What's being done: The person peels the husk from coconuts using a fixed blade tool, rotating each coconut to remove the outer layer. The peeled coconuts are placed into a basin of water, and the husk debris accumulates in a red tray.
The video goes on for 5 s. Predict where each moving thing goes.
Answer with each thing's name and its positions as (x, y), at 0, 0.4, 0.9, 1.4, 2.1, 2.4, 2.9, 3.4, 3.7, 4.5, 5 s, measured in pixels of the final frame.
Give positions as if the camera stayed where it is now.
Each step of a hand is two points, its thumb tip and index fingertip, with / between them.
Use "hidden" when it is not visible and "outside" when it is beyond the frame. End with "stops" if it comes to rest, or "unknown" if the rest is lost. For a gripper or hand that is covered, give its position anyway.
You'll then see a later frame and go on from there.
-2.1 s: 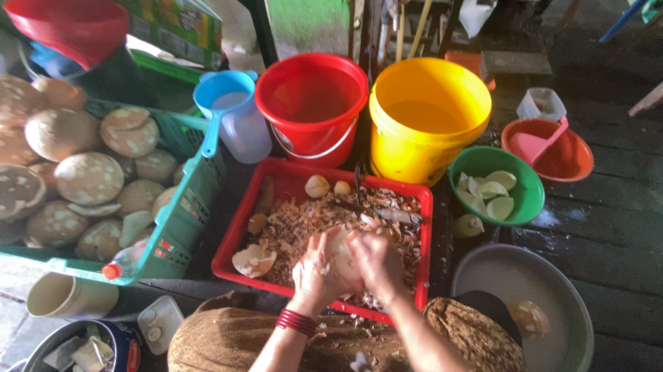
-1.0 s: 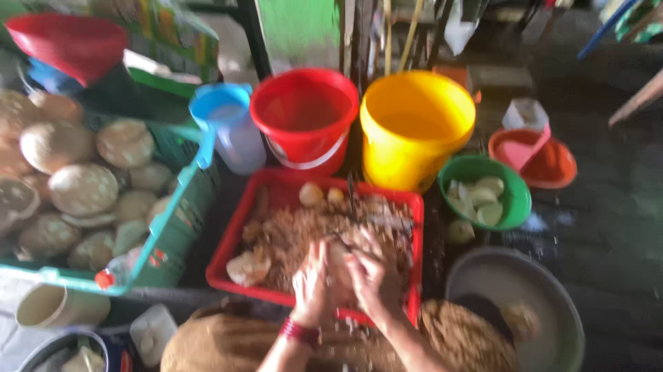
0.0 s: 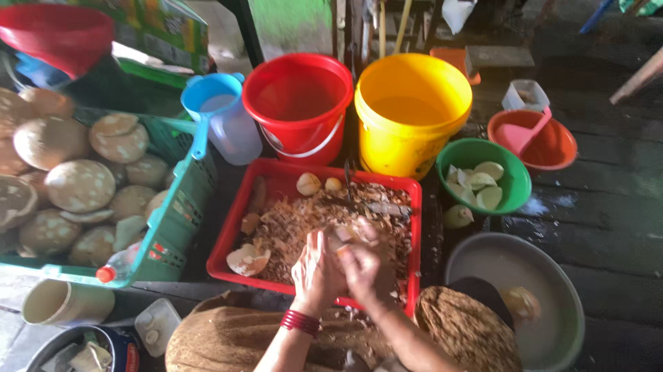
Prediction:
dark-handled peeling blade: (344, 236) (362, 222) (333, 240) (354, 226) (357, 228) (354, 229) (351, 233) (360, 228) (361, 227) (330, 252) (352, 232)
left hand: (351, 256)/(330, 224) (360, 293)/(314, 233) (357, 252)/(340, 215) (358, 270)/(334, 225) (355, 281)/(327, 222) (352, 274)/(335, 226) (360, 280)/(326, 218) (349, 288)/(305, 244) (355, 287)/(319, 233) (355, 264)/(339, 227) (355, 285)/(338, 235)
right hand: (350, 246)/(353, 243) (370, 233)/(374, 255) (352, 241)/(353, 236) (349, 227)/(353, 221) (368, 235)/(360, 241) (358, 238)/(362, 228) (349, 239)/(352, 236) (374, 238)/(362, 242) (369, 233)/(364, 250) (345, 255)/(347, 247) (356, 241)/(350, 239)

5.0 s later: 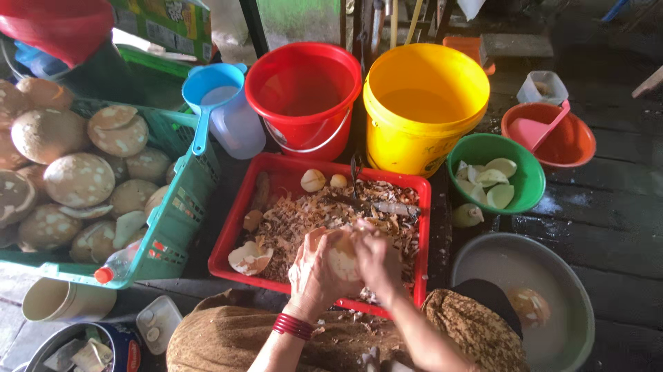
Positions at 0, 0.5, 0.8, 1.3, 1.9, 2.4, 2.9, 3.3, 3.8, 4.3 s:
dark-handled peeling blade: (354, 232) (355, 238) (346, 220) (350, 222) (350, 229) (349, 229) (357, 221) (349, 235) (345, 212) (370, 216)
left hand: (357, 288)/(339, 236) (355, 286)/(331, 232) (352, 283)/(341, 232) (353, 285)/(333, 228) (356, 288)/(334, 228) (354, 285)/(332, 225) (358, 290)/(333, 226) (360, 278)/(341, 222) (356, 278)/(333, 225) (366, 287)/(321, 247)
right hand: (358, 243)/(351, 239) (352, 233)/(349, 235) (343, 247)/(342, 237) (356, 238)/(347, 242) (351, 238)/(349, 255) (344, 229)/(346, 231) (359, 226)/(352, 233) (351, 230)/(351, 227) (354, 234)/(348, 245) (375, 233)/(362, 229)

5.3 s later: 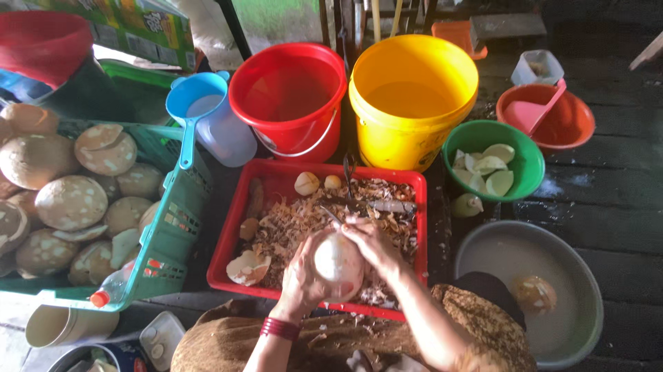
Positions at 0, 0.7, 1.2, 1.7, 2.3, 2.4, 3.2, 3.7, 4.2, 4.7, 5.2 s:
peeled white coconut: (337, 265) (333, 259) (333, 258) (294, 227) (295, 257) (288, 255) (278, 254) (282, 260) (288, 259) (263, 255) (293, 274)
dark-handled peeling blade: (334, 218) (323, 253) (357, 241) (349, 246) (335, 255) stops
large knife with pale handle: (387, 206) (387, 206) (387, 206) (387, 206) (377, 213) (380, 206) (349, 233) (350, 228) (341, 285) (337, 269) (346, 311)
twisted black wire: (348, 177) (348, 177) (348, 177) (348, 177) (348, 177) (348, 177) (348, 177) (348, 177) (348, 177) (369, 199) (334, 231)
left hand: (349, 286)/(326, 232) (354, 277)/(329, 224) (352, 289)/(321, 230) (243, 246)/(289, 217) (252, 261)/(284, 242) (244, 262)/(276, 238) (233, 268)/(267, 240) (235, 267)/(279, 238) (241, 265)/(278, 239) (220, 272)/(255, 237) (242, 269)/(285, 246)
right hand: (346, 235)/(342, 240) (350, 249)/(348, 249) (348, 258)/(352, 236) (361, 231)/(346, 196) (393, 236)/(381, 220) (394, 237)/(395, 219) (357, 289)/(355, 264) (350, 283)/(339, 268) (351, 279)/(346, 245) (407, 258)/(392, 246) (358, 288)/(338, 307)

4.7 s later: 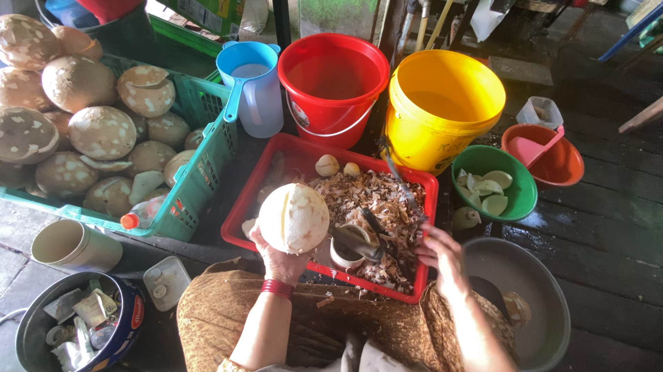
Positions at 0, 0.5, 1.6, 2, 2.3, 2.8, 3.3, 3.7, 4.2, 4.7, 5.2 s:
peeled white coconut: (293, 218) (315, 242) (318, 228) (314, 228) (318, 228) (312, 222) (345, 248) (351, 264) (357, 255) (350, 254) (309, 238)
large knife with pale handle: (357, 245) (360, 283) (359, 264) (344, 258) (348, 254) (378, 206) (389, 219) stops
twisted black wire: (402, 186) (384, 194) stops
left hand: (254, 224)/(286, 201) (270, 227)/(310, 217) (278, 208)/(315, 205) (275, 206)/(322, 206) (281, 219)/(309, 210) (276, 218)/(301, 207) (347, 242)/(337, 220) (342, 264)/(343, 235) (378, 278)/(334, 231) (340, 256)/(337, 225) (269, 227)/(303, 218)
right hand: (426, 244)/(411, 234) (380, 262)/(357, 277) (362, 281)/(360, 259) (351, 279)/(342, 269) (348, 263)/(357, 257) (378, 236)/(391, 212) (358, 244)/(362, 210) (365, 265)/(352, 236) (410, 241)/(375, 225) (380, 233)/(370, 221) (417, 227)/(393, 220)

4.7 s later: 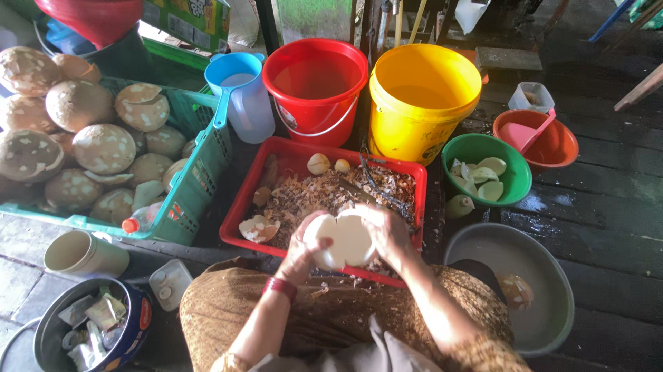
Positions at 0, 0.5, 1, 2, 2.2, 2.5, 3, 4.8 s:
peeled white coconut: (341, 241) (300, 229) (343, 228) (389, 241) (480, 243) (543, 287) (510, 274) outside
left hand: (328, 242)/(326, 214) (260, 221)/(295, 212) (331, 238)/(319, 191) (334, 219)/(362, 217) (317, 252)/(328, 219) (345, 244)/(341, 215) (417, 221)/(422, 207) (498, 233)/(496, 226)
right hand: (369, 219)/(359, 209) (401, 209)/(381, 205) (368, 245)/(355, 213) (422, 261)/(415, 227) (476, 259)/(467, 256) (527, 304)/(555, 305) (499, 309)/(507, 310) outside

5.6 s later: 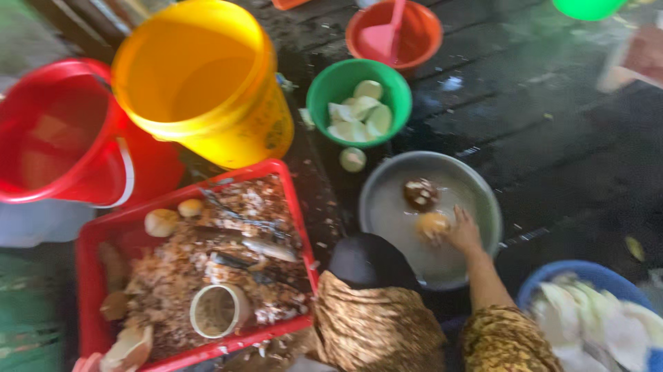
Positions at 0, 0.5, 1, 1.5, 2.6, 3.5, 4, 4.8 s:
large knife with pale handle: (254, 244) (254, 244) (254, 244) (254, 244) (254, 244) (243, 247) (219, 320) (198, 355)
dark brown coconut with white spots: (421, 193) (425, 214) (432, 203) (447, 171) (194, 329) (199, 333) (200, 328) (198, 323)
left hand: (150, 328)/(133, 313) (143, 338)/(124, 328) (165, 332)/(151, 320) (172, 331)/(160, 309) outside/(144, 318) (224, 347)/(168, 310) (233, 350)/(170, 307) (222, 336)/(170, 300)
right hand: (441, 239)/(460, 205) (406, 219)/(423, 189) (444, 195)/(447, 184) (496, 149)/(443, 137) (226, 281)/(219, 260) (280, 248)/(282, 228) (254, 297)/(238, 281) (230, 348)/(221, 289)

